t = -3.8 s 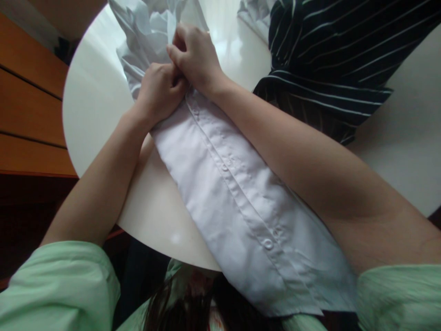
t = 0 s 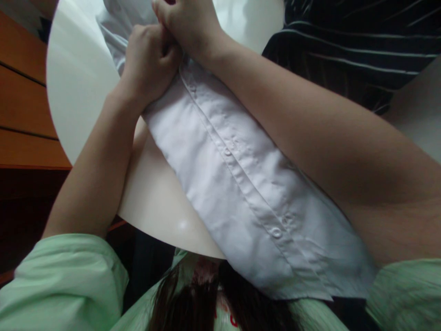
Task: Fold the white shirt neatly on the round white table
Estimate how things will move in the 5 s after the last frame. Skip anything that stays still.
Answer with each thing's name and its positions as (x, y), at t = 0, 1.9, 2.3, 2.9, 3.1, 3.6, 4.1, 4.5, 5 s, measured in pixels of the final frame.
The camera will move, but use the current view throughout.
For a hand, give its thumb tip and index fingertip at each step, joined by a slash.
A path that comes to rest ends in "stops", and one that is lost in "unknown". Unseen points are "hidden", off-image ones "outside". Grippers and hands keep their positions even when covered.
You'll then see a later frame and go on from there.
left hand: (176, 50)/(165, 55) (174, 49)/(165, 54) (175, 51)/(168, 59) (175, 51)/(166, 57) (176, 51)/(168, 57) (174, 50)/(179, 63) (171, 26)/(173, 31) (166, 32)/(175, 40) (159, 37)/(164, 51)

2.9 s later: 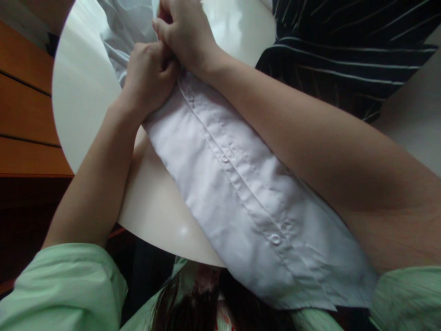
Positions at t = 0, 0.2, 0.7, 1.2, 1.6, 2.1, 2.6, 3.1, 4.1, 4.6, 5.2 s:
left hand: (173, 64)/(166, 71) (174, 64)/(167, 70) (173, 64)/(177, 75) (170, 42)/(172, 46) (165, 47)/(174, 54) (158, 52)/(164, 64) (159, 50)/(165, 62) (143, 35)/(150, 54) (142, 41)/(124, 18) (117, 6)/(136, 23) (84, 13)/(100, 17)
right hand: (160, 23)/(165, 22) (158, 19)/(164, 16) (158, 16)/(164, 18) (155, 9)/(165, 16) (160, 13)/(166, 29) (199, 19)/(199, 27) (181, 34)/(190, 24) (171, 42)/(161, 26) outside/(155, 25) (142, 16)/(162, 41) outside

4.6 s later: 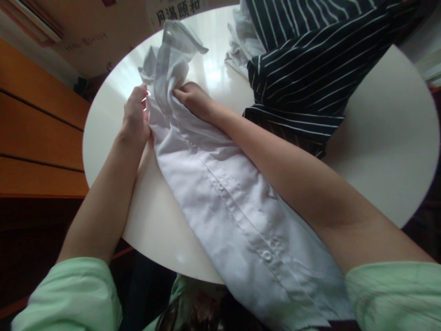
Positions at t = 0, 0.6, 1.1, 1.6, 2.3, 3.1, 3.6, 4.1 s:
white button-up shirt: (224, 188) (225, 187) (220, 190) (225, 188) (226, 208) (220, 206) (214, 197) (209, 207)
left hand: (151, 84)/(159, 88) (127, 85)/(134, 83) (120, 68)/(161, 74) (157, 94)/(161, 92) (171, 117)/(171, 116) (154, 125)/(144, 113) (188, 122)/(196, 120) unknown
right hand: (166, 90)/(178, 103) (193, 42)/(189, 55) (144, 116)/(157, 100) (173, 85)/(175, 94) (181, 117)/(179, 122) (297, 134)/(304, 153) (229, 126)/(231, 107) (220, 137)/(228, 145)

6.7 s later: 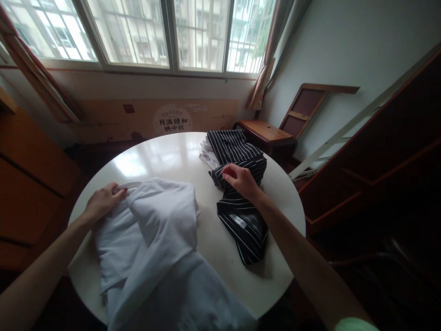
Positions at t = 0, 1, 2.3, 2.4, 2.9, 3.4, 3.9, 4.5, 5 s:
white button-up shirt: (158, 253) (178, 229) (178, 229) (178, 229) (178, 229) (178, 229) (178, 229) (180, 249) (195, 246)
black pinstriped shirt: (240, 188) (244, 179) (240, 158) (241, 156) (234, 146) (235, 145) (233, 134) stops
stack of folded white clothes: (209, 154) (209, 154) (209, 154) (209, 154) (209, 154) (216, 161) (221, 151) (226, 156) (226, 156)
left hand: (126, 190)/(120, 193) (226, 211)/(215, 203) (214, 139)/(212, 148) (218, 146)/(213, 152) (207, 128)/(207, 132) (199, 151)/(198, 154) (179, 164)/(177, 166) (159, 178)/(154, 182) (145, 171)/(141, 176)
right hand: (222, 177)/(220, 176) (250, 150)/(251, 152) (247, 136)/(247, 143) (247, 139)/(248, 142) (243, 129)/(246, 128) (213, 166)/(217, 146) (220, 155)/(220, 140) (190, 194)/(190, 183) (249, 169)/(248, 171)

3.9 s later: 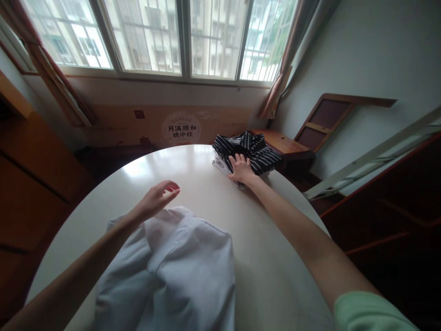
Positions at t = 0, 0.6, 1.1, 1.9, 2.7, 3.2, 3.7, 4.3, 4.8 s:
white button-up shirt: (172, 271) (174, 299) (192, 307) (191, 302) (185, 296) (177, 297) (178, 285) (179, 273) (208, 286)
stack of folded white clothes: (231, 173) (240, 192) stops
left hand: (180, 190)/(178, 190) (155, 206)/(150, 209) (137, 201)/(133, 204) (149, 297)/(156, 296) (152, 268)/(164, 262) (93, 228)/(95, 229) unknown
right hand: (229, 175)/(229, 157) (190, 235)/(192, 215) (272, 216)/(269, 217) outside (237, 303)/(224, 282) (291, 236)/(293, 235) (387, 241)/(388, 231) (293, 256)/(294, 261) unknown

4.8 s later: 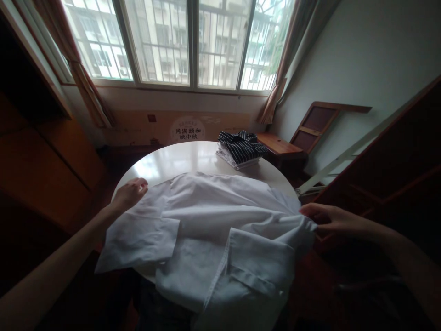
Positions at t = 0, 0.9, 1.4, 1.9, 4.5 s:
left hand: (147, 188)/(147, 188) (189, 186)/(180, 193) (193, 163)/(196, 164) (190, 180)/(191, 174) unknown

